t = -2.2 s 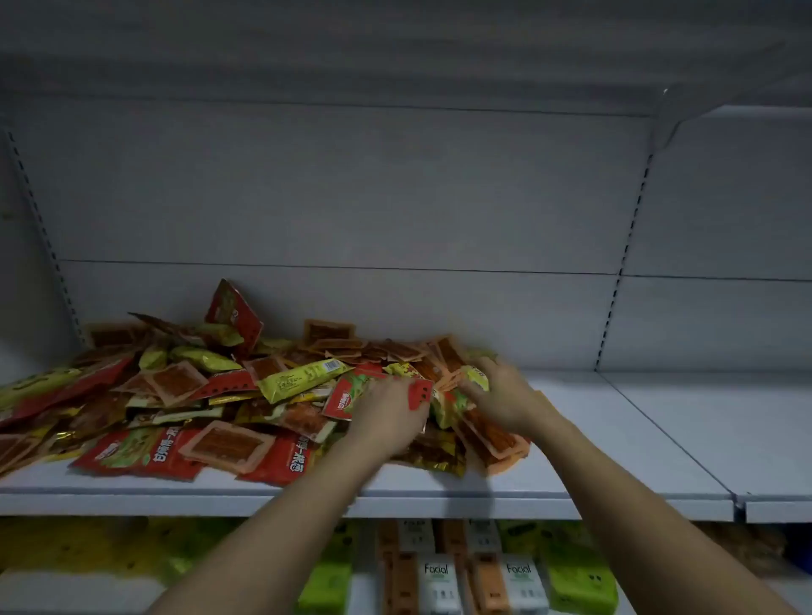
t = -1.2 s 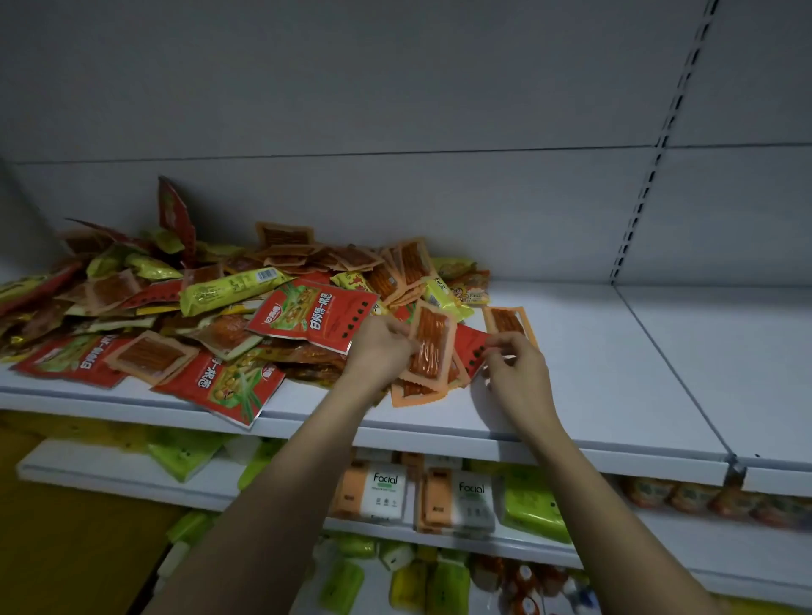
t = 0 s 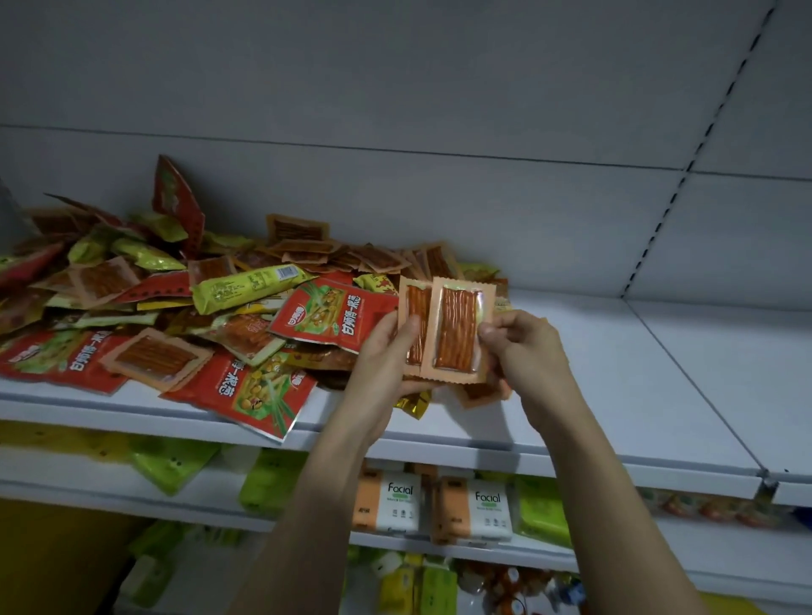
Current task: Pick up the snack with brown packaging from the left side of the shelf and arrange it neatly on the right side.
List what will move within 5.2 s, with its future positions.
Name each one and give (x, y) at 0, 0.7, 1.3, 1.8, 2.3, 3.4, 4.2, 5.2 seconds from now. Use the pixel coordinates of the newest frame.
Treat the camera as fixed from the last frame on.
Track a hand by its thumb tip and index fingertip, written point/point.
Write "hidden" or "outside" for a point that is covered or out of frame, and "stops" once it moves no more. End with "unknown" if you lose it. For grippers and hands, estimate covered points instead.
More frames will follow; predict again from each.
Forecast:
brown snack packet with orange border: (416, 325) (372, 326) (400, 305) (439, 285) (451, 269) outside outside outside
brown snack packet with orange border: (457, 330) (412, 340) (425, 320) (463, 301) (475, 286) outside outside outside
brown snack packet with orange border: (481, 389) (469, 373) (457, 329) (492, 309) (501, 290) outside outside outside
brown snack packet with orange border: (537, 337) (537, 337) (537, 337) (534, 336) (546, 333) outside hidden outside
left hand: (419, 323)/(428, 309) (398, 346)/(392, 316) (437, 336)/(421, 296) (482, 323)/(461, 281) (493, 301)/(469, 269) outside outside outside
right hand: (485, 326)/(481, 330) (487, 366)/(490, 369) (474, 346)/(477, 348) (543, 328)/(561, 338) (553, 329)/(563, 327) outside unknown

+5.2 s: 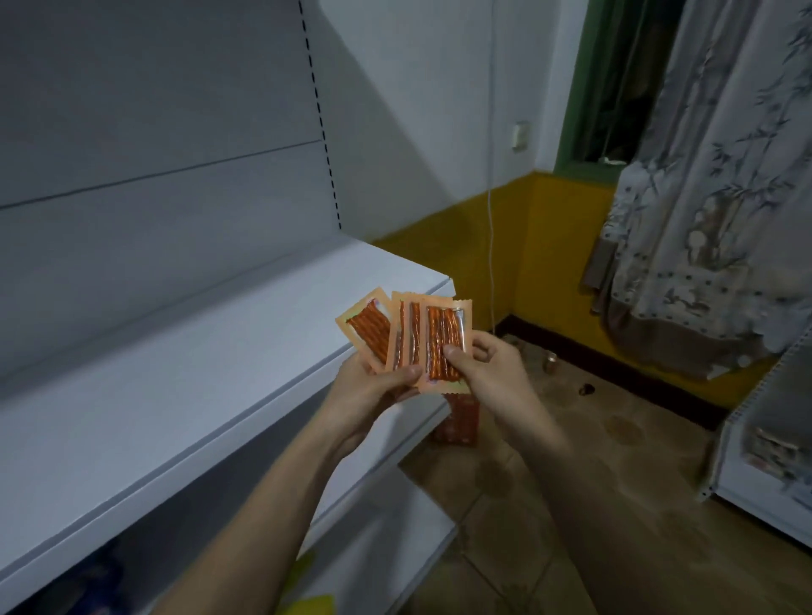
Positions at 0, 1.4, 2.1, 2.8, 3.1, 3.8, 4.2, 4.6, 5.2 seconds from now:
brown snack packet with orange border: (368, 326) (259, 235) (267, 229) (231, 232) (233, 231) (247, 232) (274, 225) (245, 234) (243, 234)
brown snack packet with orange border: (398, 332) (276, 247) (282, 245) (255, 244) (257, 243) (270, 246) (299, 243) (302, 258) (294, 265)
brown snack packet with orange border: (416, 334) (296, 244) (302, 242) (315, 250) (316, 259) (314, 251) stops
brown snack packet with orange border: (445, 342) (333, 239) (336, 240) (341, 240) stops
left hand: (419, 367)/(416, 342) (304, 250)/(294, 242) (308, 246)/(298, 237) (259, 246)/(261, 240) (259, 243)/(259, 237) (272, 245)/(277, 242) (301, 237)/(308, 236) (252, 246)/(250, 240) (248, 247)/(244, 241)
right hand: (448, 345)/(444, 338) (341, 229)/(337, 217) (333, 248)/(334, 251) (322, 241)/(317, 232) (314, 253)/(309, 252) (307, 258)/(303, 263) (308, 241)/(309, 225) (312, 249)/(307, 233) (297, 275)/(287, 274)

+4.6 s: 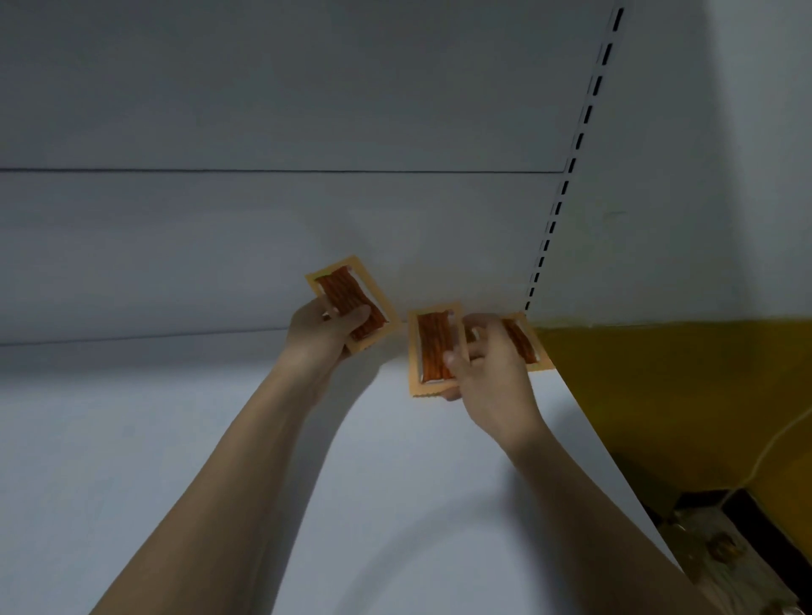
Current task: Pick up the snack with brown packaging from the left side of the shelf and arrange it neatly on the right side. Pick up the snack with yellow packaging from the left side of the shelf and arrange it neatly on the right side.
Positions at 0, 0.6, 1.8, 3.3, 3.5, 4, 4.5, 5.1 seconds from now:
brown snack packet with orange border: (350, 302) (347, 301) (363, 343) (376, 372) (376, 372) hidden hidden hidden
brown snack packet with orange border: (435, 347) (419, 353) (419, 349) (419, 349) (419, 349) hidden hidden hidden
left hand: (366, 310)/(367, 302) (360, 311)/(358, 300) (388, 357)/(396, 328) (7, 600)/outside unknown
right hand: (452, 351)/(458, 322) (403, 387)/(399, 367) (475, 364)/(474, 328) (121, 540)/(131, 452) outside unknown

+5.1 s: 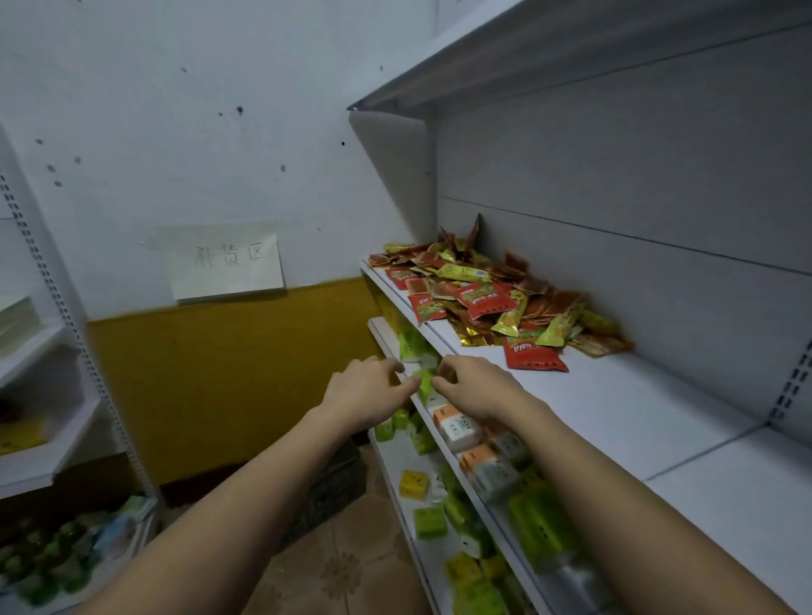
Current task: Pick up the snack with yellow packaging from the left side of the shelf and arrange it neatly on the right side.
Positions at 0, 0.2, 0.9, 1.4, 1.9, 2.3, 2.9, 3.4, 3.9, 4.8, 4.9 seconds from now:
brown snack packet with orange border: hidden hidden (505, 269) (526, 278) (521, 267) (509, 267) (506, 269) (500, 260) (482, 248) (494, 252) (493, 252)
brown snack packet with orange border: hidden hidden hidden hidden hidden (548, 293) (544, 291) (512, 269) (493, 256) (502, 255) (500, 255)
brown snack packet with orange border: hidden hidden hidden hidden hidden hidden hidden hidden (530, 287) (512, 259) (510, 259)
left hand: (424, 373)/(403, 369) (407, 349)/(396, 348) (462, 280)/(464, 280) (499, 267)/(506, 265) (514, 264)/(520, 270) (508, 268)/(515, 265) (508, 268)/(513, 264) (506, 264)/(514, 259) (489, 254)/(495, 250) (503, 261)/(509, 252) (502, 261)/(508, 251)
right hand: (431, 376)/(439, 374) (415, 352)/(424, 353) (512, 278)/(508, 283) (529, 279)/(542, 286) (528, 276)/(523, 276) (551, 293)/(548, 290) (556, 292)/(553, 288) (520, 273)/(524, 272) (530, 289)/(538, 294) (534, 278)/(542, 281) (534, 294)/(547, 293)

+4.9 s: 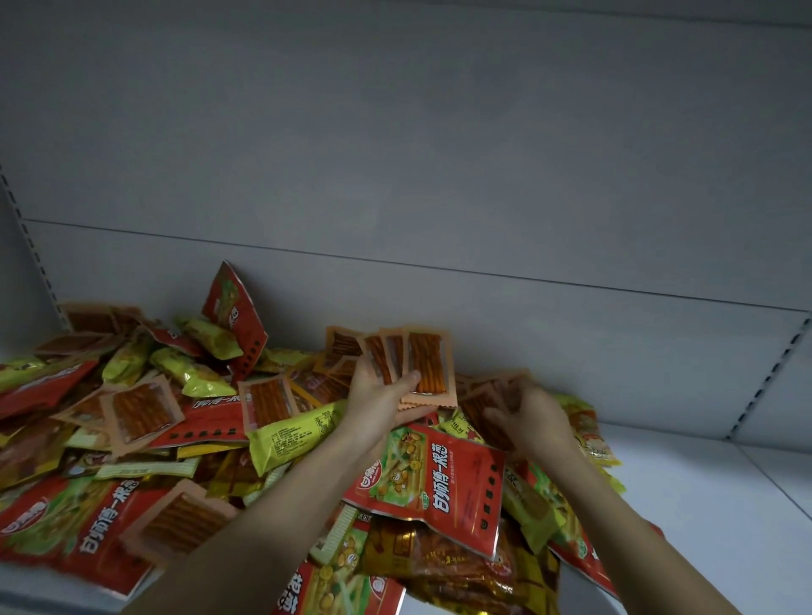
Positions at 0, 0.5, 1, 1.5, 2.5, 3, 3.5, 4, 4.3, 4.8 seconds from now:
brown snack packet with orange border: (376, 359) (375, 367) (438, 403) (665, 525) hidden hidden hidden outside outside outside
brown snack packet with orange border: (395, 360) (396, 368) (471, 407) (712, 540) hidden hidden hidden outside outside outside
brown snack packet with orange border: (428, 364) (427, 373) (492, 423) (759, 572) hidden hidden hidden outside outside outside
brown snack packet with orange border: (487, 411) (498, 383) (515, 433) outside hidden hidden hidden outside outside outside
left hand: (418, 375)/(400, 346) (416, 384)/(397, 353) (488, 431)/(475, 395) (743, 591)/(722, 524) unknown
right hand: (487, 410)/(506, 399) (514, 373)/(515, 379) (534, 434)/(533, 444) outside unknown

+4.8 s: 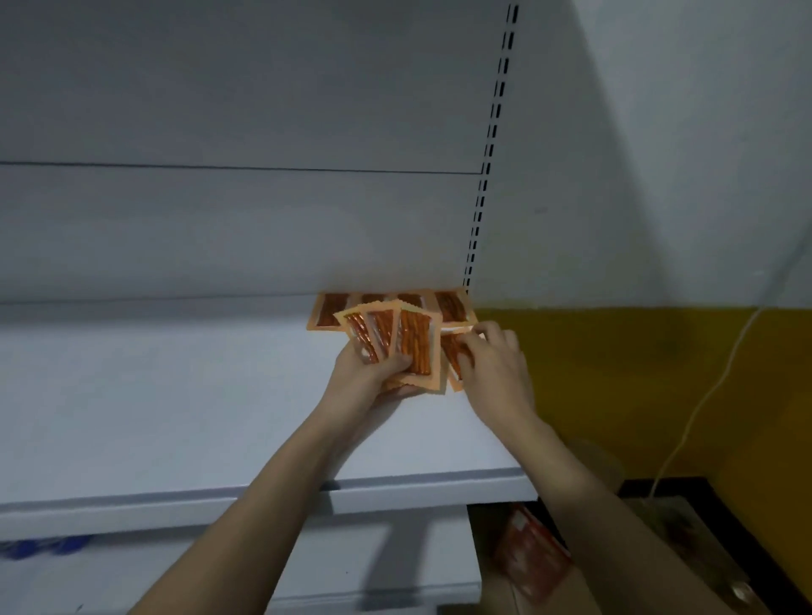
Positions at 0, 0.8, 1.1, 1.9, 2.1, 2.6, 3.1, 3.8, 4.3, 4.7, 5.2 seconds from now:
brown snack packet with orange border: (358, 332) (348, 332) (345, 334) (297, 340) (300, 343) (308, 345) (314, 347) (273, 353) (277, 353) (302, 365) (312, 359)
brown snack packet with orange border: (381, 331) (370, 325) (366, 328) (338, 345) (341, 347) (349, 351) (355, 356) (360, 359) (366, 355) stops
brown snack packet with orange border: (414, 344) (405, 333) (402, 332) (403, 365) (410, 357) stops
left hand: (412, 359)/(412, 335) (400, 348)/(395, 327) (398, 349)/(395, 331) (342, 356)/(345, 337) (343, 356)/(348, 340) (348, 361)/(351, 345) (342, 362)/(348, 351) (276, 362)/(281, 347) (282, 358)/(275, 339) (305, 361)/(286, 329) (333, 369)/(340, 352)
right hand: (461, 351)/(458, 339) (461, 352)/(453, 337) (454, 334)/(456, 313) (393, 373)/(390, 360) (395, 380)/(391, 368) (386, 379)/(392, 353) (363, 368)/(360, 333) (341, 383)/(343, 368) (345, 375)/(347, 362) (422, 352)/(428, 333) (413, 360)/(422, 339)

